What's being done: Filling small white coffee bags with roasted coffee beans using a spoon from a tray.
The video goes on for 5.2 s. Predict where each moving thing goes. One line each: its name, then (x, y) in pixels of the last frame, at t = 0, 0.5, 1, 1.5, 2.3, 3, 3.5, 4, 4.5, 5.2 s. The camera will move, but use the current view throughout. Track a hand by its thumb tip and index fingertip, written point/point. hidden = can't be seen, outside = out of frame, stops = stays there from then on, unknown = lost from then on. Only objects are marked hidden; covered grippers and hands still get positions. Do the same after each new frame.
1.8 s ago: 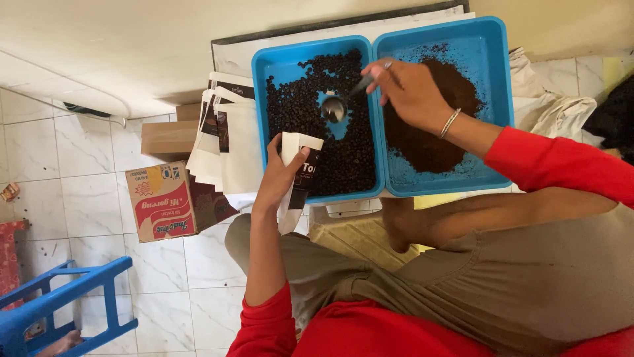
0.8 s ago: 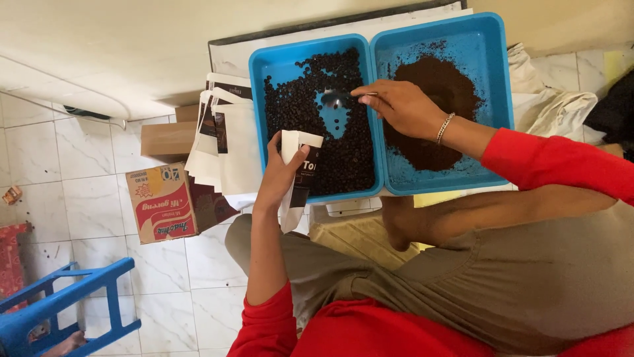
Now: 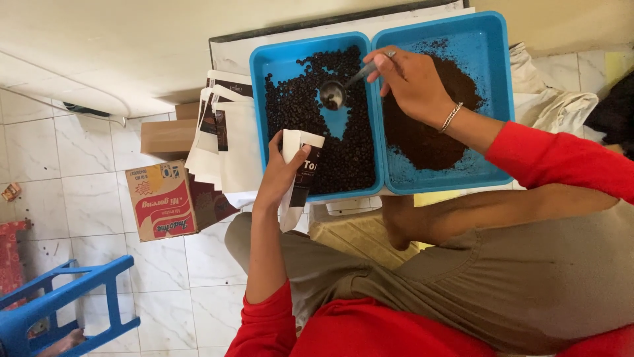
metal measuring spoon: (346, 85) (336, 86) (343, 124) (332, 91) (344, 127) (323, 107) (342, 118) (341, 100) (331, 106) (343, 128)
left hand: (306, 146)/(282, 130) (304, 142)/(279, 128) (302, 137)/(271, 128) (307, 143)/(282, 128) (308, 140)/(278, 129) (306, 146)/(281, 131) (301, 149)/(277, 135) (308, 146)/(278, 134) (319, 145)/(288, 133) (310, 144)/(280, 135)
right hand: (379, 56)/(366, 65) (369, 69)/(354, 71) (361, 102)/(353, 102) (368, 65)/(354, 72) (362, 106)/(354, 108) (359, 77)/(345, 86) (364, 101)/(355, 103) (373, 66)/(362, 73) (365, 70)/(351, 80) (362, 100)/(355, 103)

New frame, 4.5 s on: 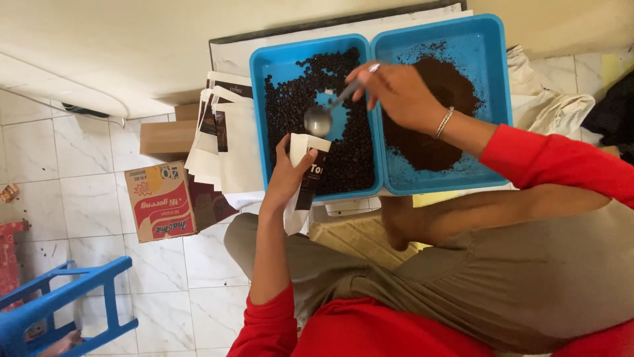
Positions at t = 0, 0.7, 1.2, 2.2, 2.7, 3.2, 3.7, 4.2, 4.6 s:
metal measuring spoon: (331, 107) (343, 130) (342, 85) (343, 124) (327, 118) (343, 114) (341, 109) (327, 119) (348, 108)
left hand: (319, 146)/(289, 134) (310, 145)/(280, 137) (310, 150)/(287, 136) (311, 145)/(281, 135) (311, 148)/(287, 133) (306, 148)/(282, 133) (304, 149)/(281, 135) (308, 149)/(284, 134) (307, 144)/(279, 133)
right hand: (364, 72)/(350, 82) (361, 102)/(355, 105) (376, 59)/(361, 68) (364, 93)/(356, 99) (354, 90)/(341, 100) (364, 101)/(354, 100) (371, 73)/(360, 85) (356, 90)/(344, 97) (367, 96)/(357, 94)

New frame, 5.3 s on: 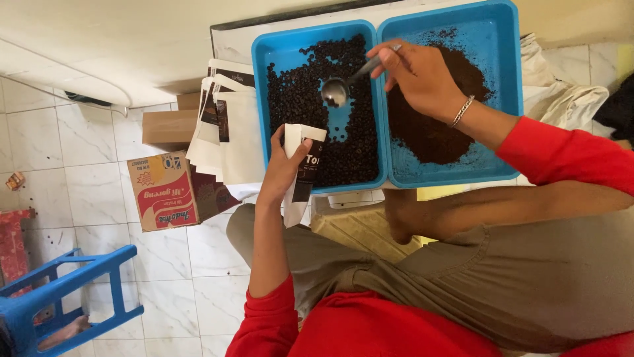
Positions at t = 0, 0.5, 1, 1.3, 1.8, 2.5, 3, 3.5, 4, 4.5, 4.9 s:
metal measuring spoon: (350, 81) (340, 85) (347, 125) (349, 111) (328, 110) (347, 126) (348, 75) (337, 76) (359, 56) (350, 117) (360, 69)
white coffee bag with dark label: (301, 170) (302, 170) (300, 170) (300, 170) (301, 170) (301, 170) (301, 169) (298, 169) (286, 167) stops
left hand: (307, 140)/(283, 125) (307, 138)/(283, 123) (309, 135)/(280, 125) (306, 139)/(281, 126) (306, 140)/(284, 125) (309, 136)/(281, 126) (305, 139)/(283, 126) (300, 138)/(279, 125) (278, 144)/(256, 123) (272, 147)/(247, 126) (276, 143)/(251, 122)
right hand: (383, 51)/(370, 61) (373, 68)/(360, 70) (364, 101)/(356, 104) (373, 79)/(364, 87) (362, 82)/(349, 88) (361, 106)/(356, 107) (386, 48)/(372, 54) (380, 54)/(364, 58) (380, 84)/(363, 75) (366, 134)/(361, 129) (374, 99)/(372, 94)

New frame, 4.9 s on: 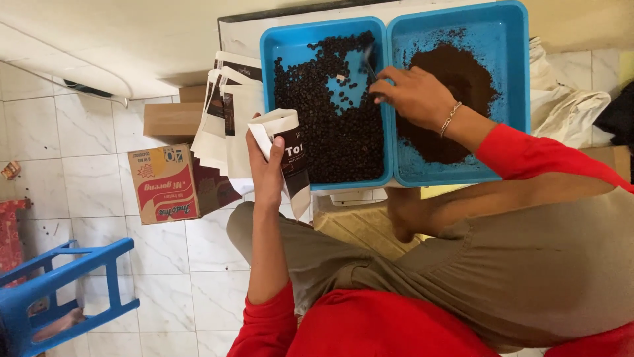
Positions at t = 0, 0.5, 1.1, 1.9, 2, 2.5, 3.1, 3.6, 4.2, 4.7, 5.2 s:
metal measuring spoon: (368, 64) (366, 105) (377, 107) (363, 74) (354, 98) (360, 87) (364, 47) (345, 68) (343, 71) (332, 88) (348, 69)
left hand: (283, 136)/(257, 114) (284, 136)/(260, 115) (284, 138)/(260, 116) (284, 137)/(261, 115) (284, 137)/(261, 116) (279, 137)/(260, 116) (281, 141)/(260, 120) (283, 146)/(259, 124) (290, 143)/(264, 123) (298, 137)/(260, 127) (295, 141)/(260, 128)
right hand: (380, 95)/(379, 91) (376, 112)/(379, 106) (382, 101)/(384, 101) (379, 94)/(371, 88) (372, 110)/(368, 106) (375, 107)/(369, 101) (375, 80)/(363, 75) (355, 106)/(346, 102) (355, 110)/(353, 104) (346, 124)/(346, 118) (351, 111)/(350, 105)

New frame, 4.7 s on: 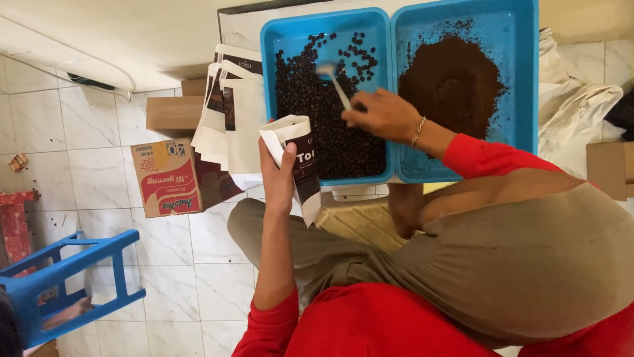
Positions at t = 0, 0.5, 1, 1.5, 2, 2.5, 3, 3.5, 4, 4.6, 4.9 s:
metal measuring spoon: (335, 82) (351, 63) (362, 68) (362, 55) (347, 90) (362, 96) (367, 78) (356, 94) (343, 91) (343, 53) (326, 60)
left hand: (299, 134)/(262, 122) (296, 138)/(261, 124) (294, 140)/(261, 124) (295, 138)/(261, 126) (293, 140)/(261, 129) (293, 137)/(259, 129) (297, 140)/(264, 126) (297, 145)/(269, 126) (296, 145)/(267, 127) (300, 147)/(276, 126) (298, 147)/(274, 126)
right hand: (349, 120)/(349, 114) (354, 107)/(353, 100) (358, 112)/(358, 108) (363, 103)/(362, 95) (357, 130)/(354, 124) (352, 137)/(357, 129) (352, 124)/(363, 116) (363, 129)/(366, 122) (355, 120)/(356, 116) (355, 91)/(347, 81) (345, 102)/(337, 93)

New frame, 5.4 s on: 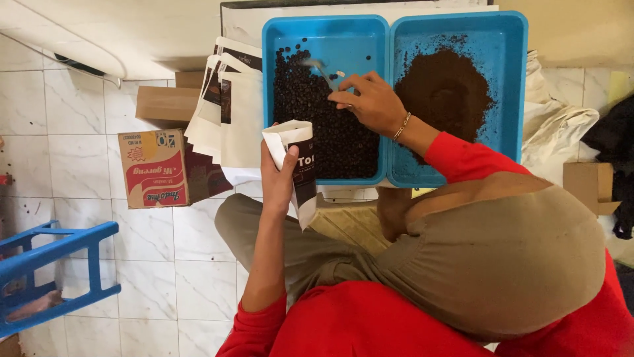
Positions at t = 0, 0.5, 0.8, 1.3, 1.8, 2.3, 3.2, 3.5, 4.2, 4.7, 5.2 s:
metal measuring spoon: (323, 73) (319, 83) (312, 87) (326, 71) (330, 94) (329, 106) (339, 110) (342, 127) (334, 127) (331, 136) (334, 117)
white coffee bag with dark label: (299, 169) (298, 170) (290, 167) (277, 165) stops
left hand: (295, 146)/(272, 124) (295, 147)/(272, 126) (287, 135)/(253, 130) (266, 143)/(240, 129) (263, 146)/(245, 127) (262, 146)/(244, 128) (265, 147)/(247, 129) (266, 146)/(249, 128) (270, 142)/(246, 129) (268, 145)/(250, 126) (267, 145)/(250, 126)
right hand: (336, 100)/(331, 96) (341, 106)/(331, 107) (339, 115)/(327, 113) (359, 87)/(346, 84) (373, 61)/(359, 76) (369, 69)/(356, 86) (374, 69)/(361, 88) (369, 75)/(359, 98) (365, 82)/(353, 100) (360, 88)/(349, 108) (372, 79)/(358, 96)

